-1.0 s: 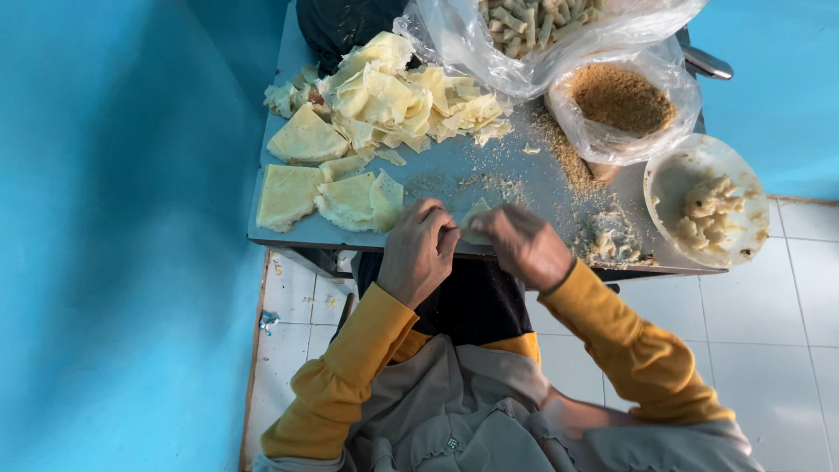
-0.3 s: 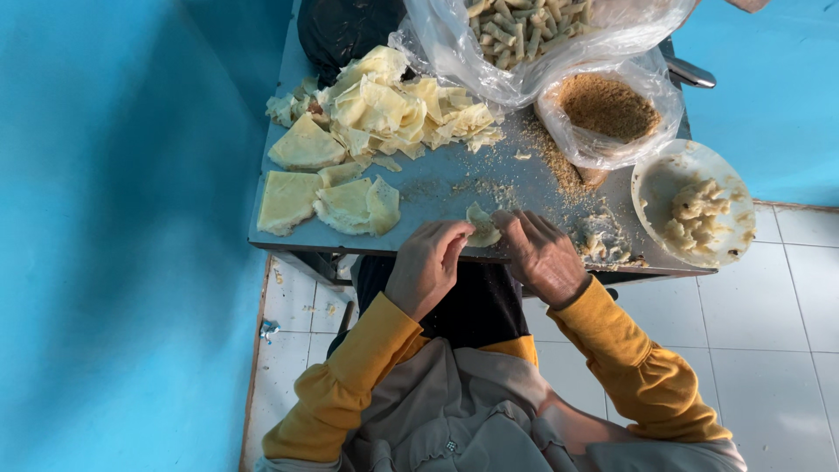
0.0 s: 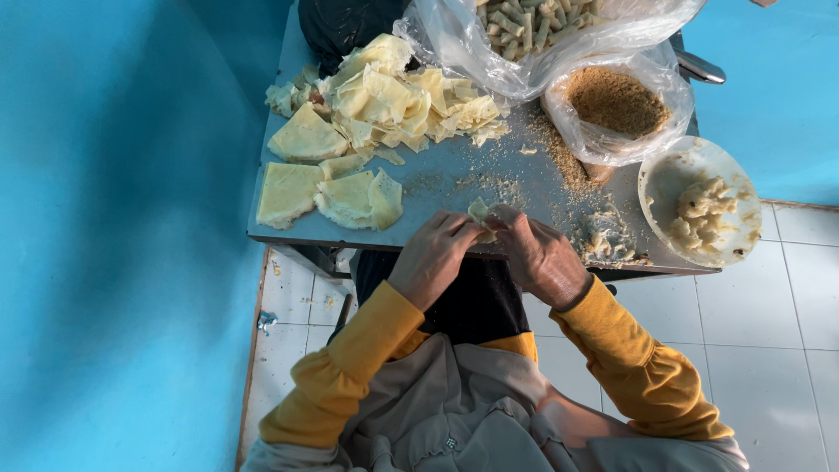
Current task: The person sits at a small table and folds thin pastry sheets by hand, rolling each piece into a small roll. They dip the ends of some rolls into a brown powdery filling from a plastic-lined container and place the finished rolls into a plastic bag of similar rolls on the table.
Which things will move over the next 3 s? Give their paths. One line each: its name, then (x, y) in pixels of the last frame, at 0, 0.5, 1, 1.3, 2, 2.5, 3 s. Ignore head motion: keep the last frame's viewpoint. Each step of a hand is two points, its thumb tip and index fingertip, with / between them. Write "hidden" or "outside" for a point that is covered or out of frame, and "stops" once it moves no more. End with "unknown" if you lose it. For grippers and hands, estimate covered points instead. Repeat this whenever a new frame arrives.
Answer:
thin pastry sheet with filling: (481, 223) (476, 215) (476, 219) (475, 219) (479, 188) (481, 165) hidden
left hand: (471, 243)/(481, 228) (466, 231)/(471, 218) (463, 217)/(464, 211) (458, 229)/(460, 218) (472, 236)/(466, 199) (402, 210)/(392, 203) (367, 175)/(369, 169)
right hand: (501, 238)/(498, 208) (489, 212)/(488, 184) (491, 212)/(493, 167) (492, 217)/(488, 196) (487, 232)/(484, 189) (496, 146)/(504, 93) (414, 216)/(408, 151)

